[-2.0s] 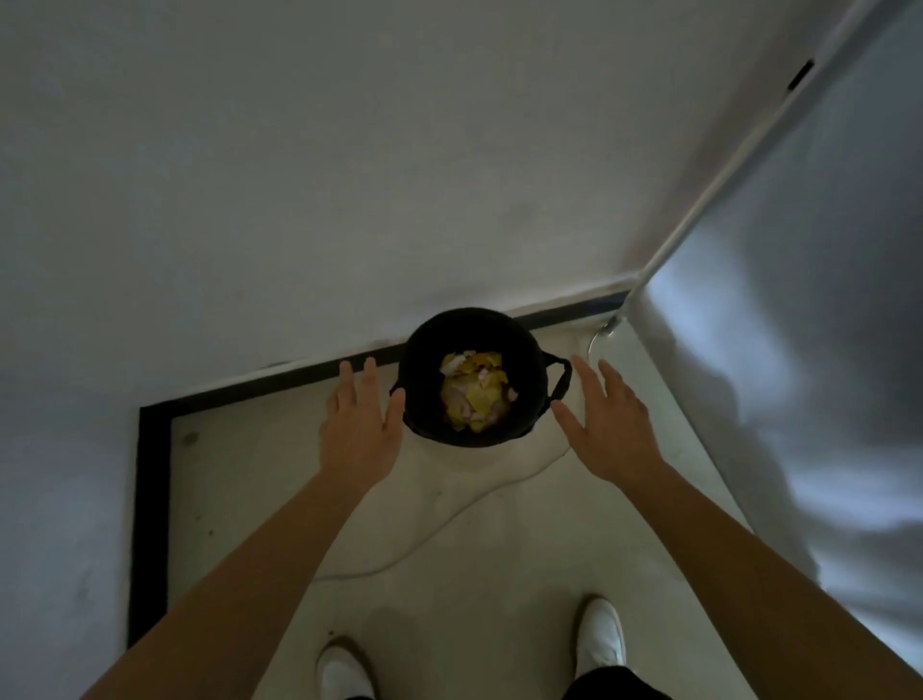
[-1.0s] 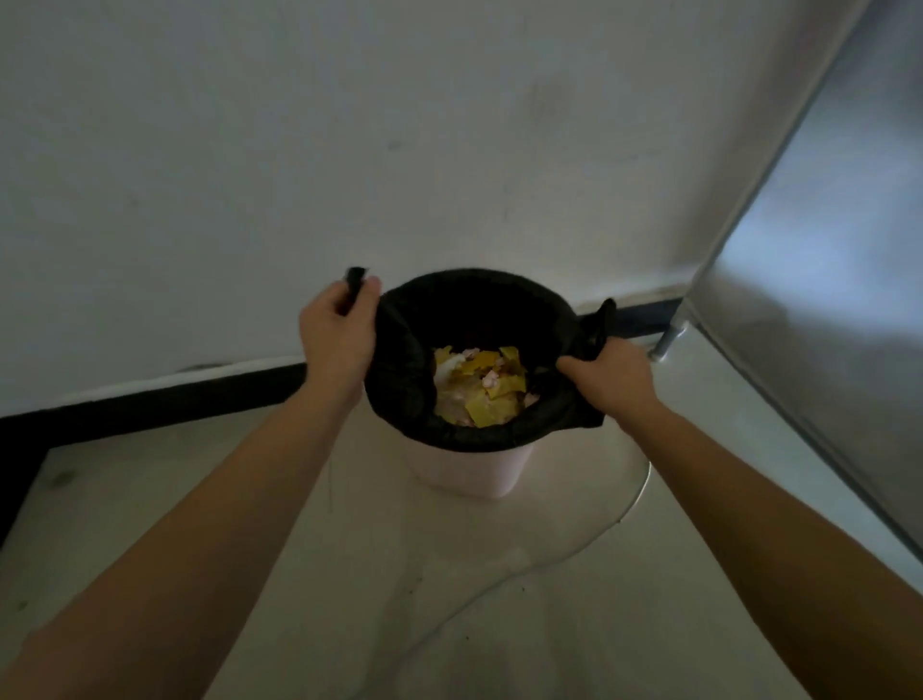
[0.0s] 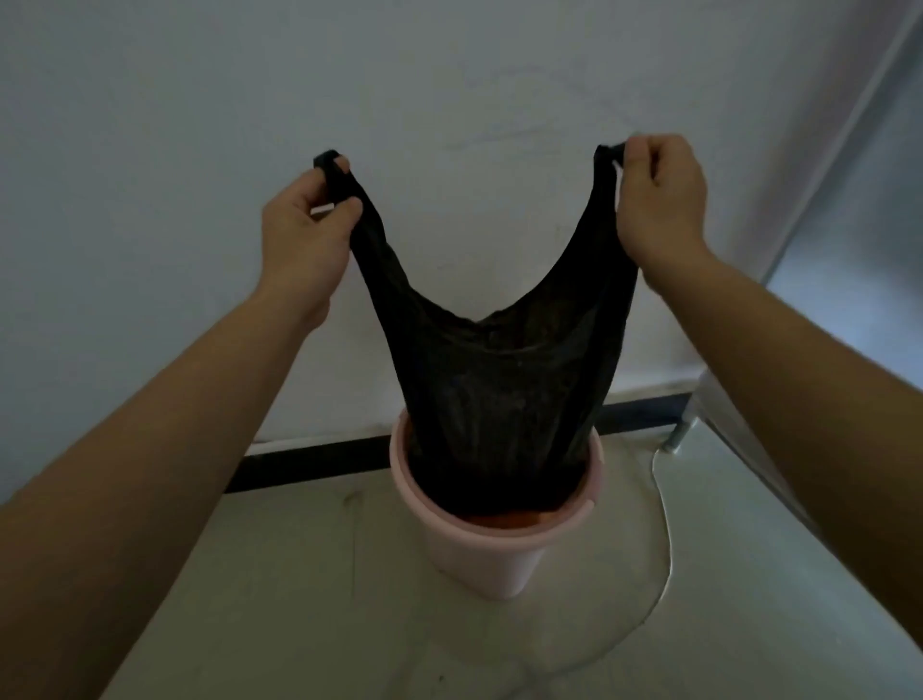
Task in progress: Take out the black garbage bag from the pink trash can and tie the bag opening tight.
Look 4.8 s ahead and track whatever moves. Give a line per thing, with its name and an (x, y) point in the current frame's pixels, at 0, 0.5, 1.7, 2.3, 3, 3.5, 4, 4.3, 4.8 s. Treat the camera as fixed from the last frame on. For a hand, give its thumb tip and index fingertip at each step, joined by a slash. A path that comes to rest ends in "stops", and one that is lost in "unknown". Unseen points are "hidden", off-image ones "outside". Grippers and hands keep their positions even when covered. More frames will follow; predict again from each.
black garbage bag: (498, 404) (252, 250) (258, 559) (262, 535) (243, 532) (243, 552) (260, 562) stops
left hand: (354, 206)/(349, 165) outside (213, 517)/(131, 475) (203, 437)/(177, 431) (166, 439)/(171, 453) (148, 464)/(160, 482) (197, 492)/(210, 497) (235, 506)/(221, 515) (206, 471)/(206, 495)
right hand: (638, 135)/(625, 152) outside (288, 508)/(370, 436) (256, 447)/(280, 432) (238, 433)/(256, 412) (210, 437)/(220, 435) (297, 462)/(292, 484) (286, 492)/(288, 508) (272, 518)/(276, 525)

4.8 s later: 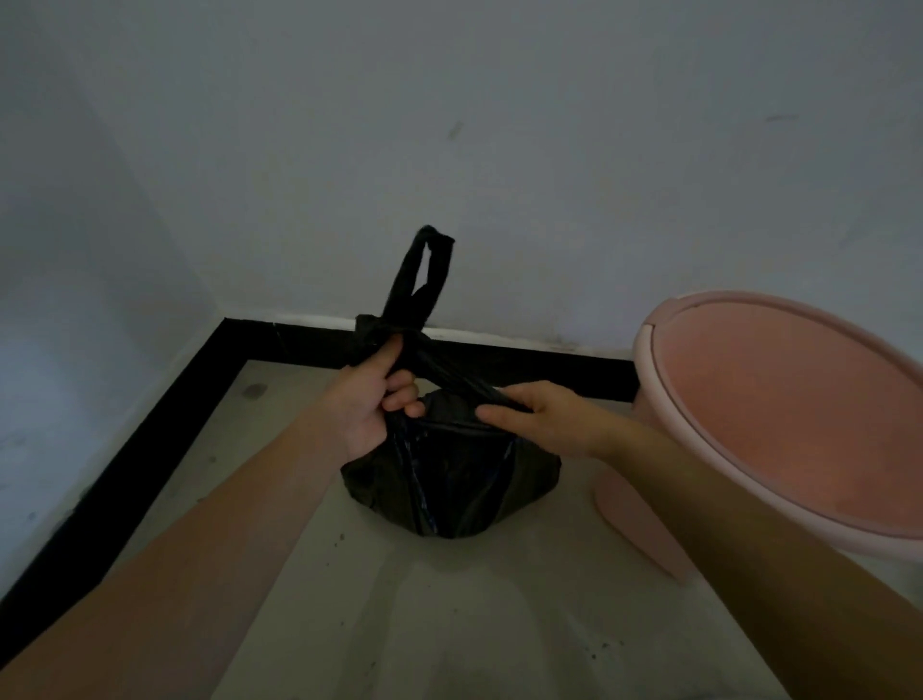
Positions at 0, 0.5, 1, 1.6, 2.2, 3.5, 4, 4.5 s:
black garbage bag: (451, 465) (445, 475) (454, 477) (443, 476) (437, 488) (441, 497) (442, 495) (437, 470)
left hand: (410, 333)/(410, 360) (451, 380)/(456, 395) (454, 351)/(464, 396) (425, 341)/(449, 343) (446, 377)/(457, 370) (383, 365)/(376, 367) (395, 371)/(390, 371) (326, 417)/(329, 402)
right hand: (477, 410)/(472, 420) (471, 421)/(486, 441) (496, 285)/(487, 271) (524, 409)/(516, 417) (465, 406)/(453, 408) (474, 419)/(446, 421) (478, 382)/(476, 379) (588, 408)/(571, 423)

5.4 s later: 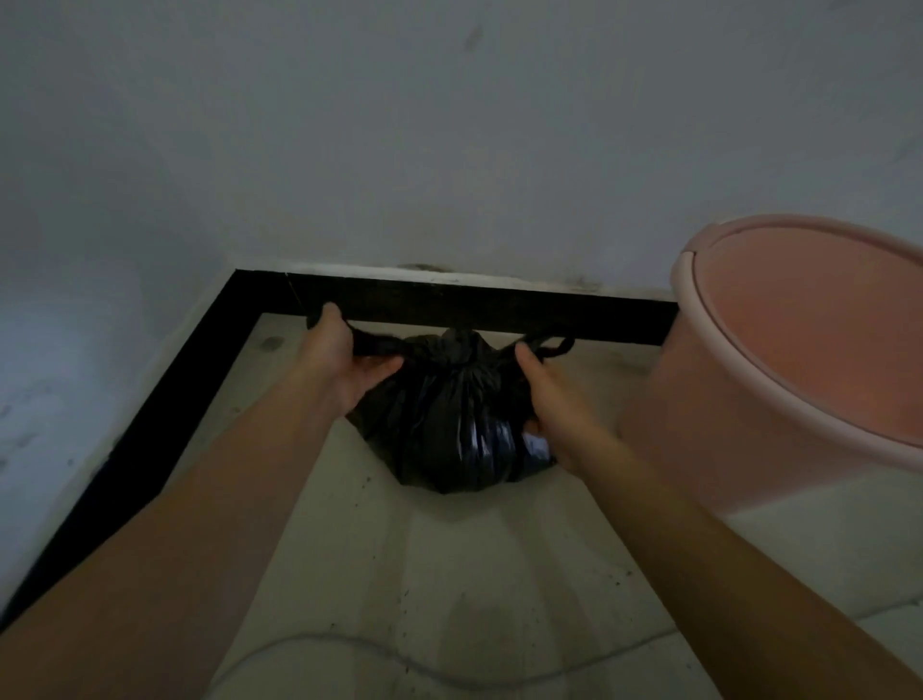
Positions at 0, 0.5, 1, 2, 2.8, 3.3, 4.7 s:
black garbage bag: (454, 413) (461, 408) (463, 403) (481, 445) (494, 431) stops
left hand: (341, 304)/(367, 320) (403, 310)/(414, 332) (390, 349)/(403, 361) (472, 327)/(475, 357) (450, 326)/(471, 325) (468, 326)/(489, 342) (470, 352)/(427, 351)
right hand: (515, 346)/(499, 363) (495, 337)/(494, 364) (537, 353)/(518, 364) (494, 373)/(504, 374) (529, 349)/(516, 362) (497, 373)/(493, 368) (593, 293)/(584, 326)

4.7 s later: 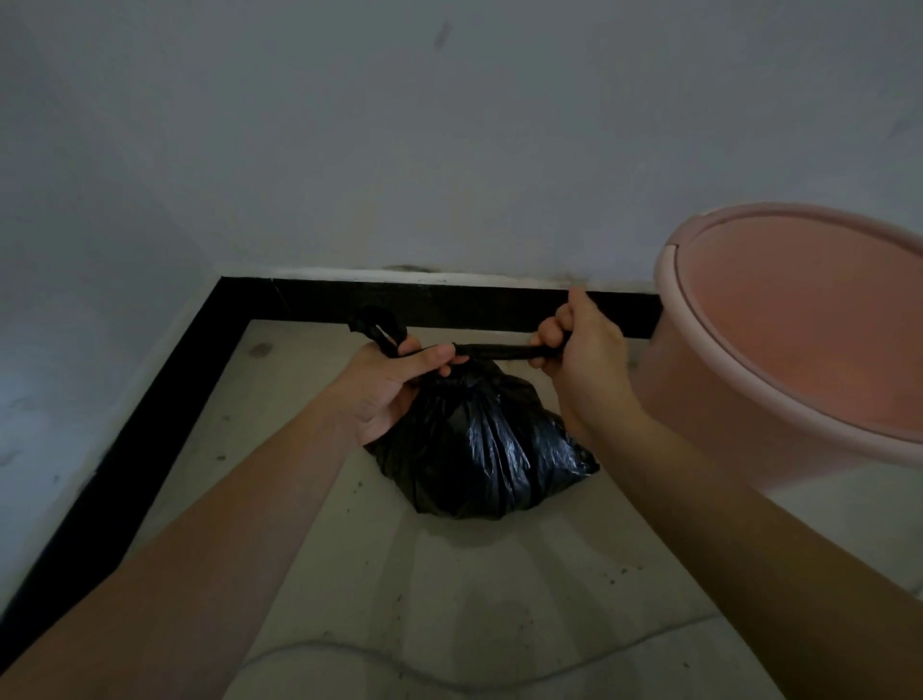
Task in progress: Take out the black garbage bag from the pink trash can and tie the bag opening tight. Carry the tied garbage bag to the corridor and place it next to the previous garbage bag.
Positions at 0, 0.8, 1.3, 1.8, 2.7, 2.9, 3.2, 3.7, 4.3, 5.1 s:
black garbage bag: (476, 440) (475, 443) (473, 452) (477, 453) (489, 452) (495, 454) (498, 453) (496, 444) (514, 585) hidden
left hand: (451, 355)/(407, 355) (456, 389)/(419, 358) (432, 355)/(431, 364) (444, 364)/(446, 348) (462, 370)/(447, 360) (440, 403)/(423, 391) (455, 404)/(447, 399) (458, 396)/(458, 381) (342, 482)/(322, 566) unknown
right hand: (573, 290)/(563, 325) (488, 402)/(467, 378) (483, 407)/(479, 394) (484, 419)/(477, 399) (492, 353)/(501, 353) (563, 403)/(551, 386) (552, 405)/(565, 401) (534, 412)/(550, 374) (573, 558)/(576, 383) unknown

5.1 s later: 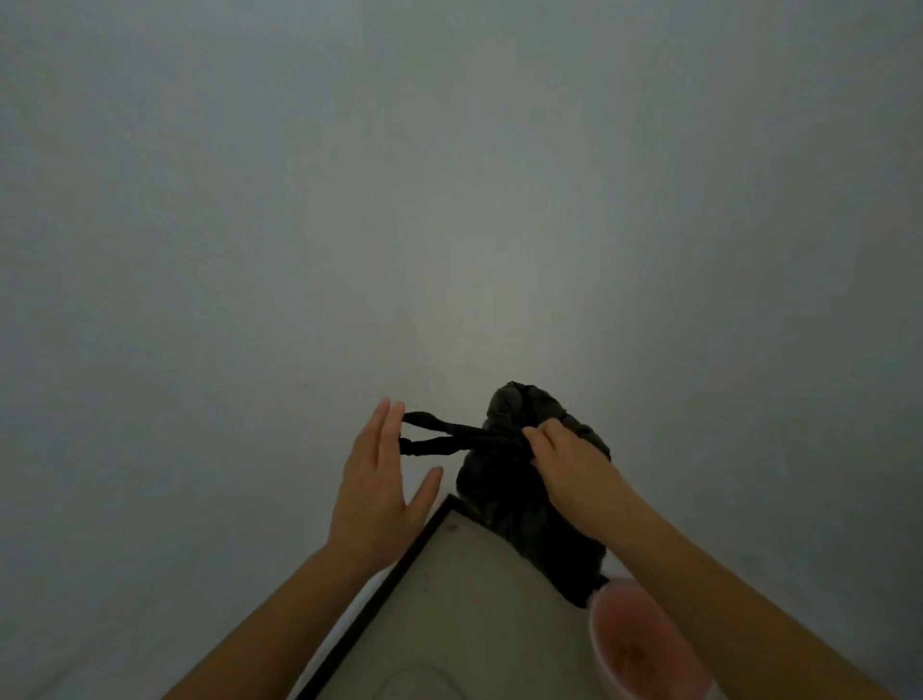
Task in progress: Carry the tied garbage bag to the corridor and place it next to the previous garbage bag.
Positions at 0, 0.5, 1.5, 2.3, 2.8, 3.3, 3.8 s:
black garbage bag: (528, 483) outside hidden hidden hidden hidden hidden
left hand: (439, 465)/(398, 403) outside unknown
right hand: (533, 456)/(524, 411) outside unknown

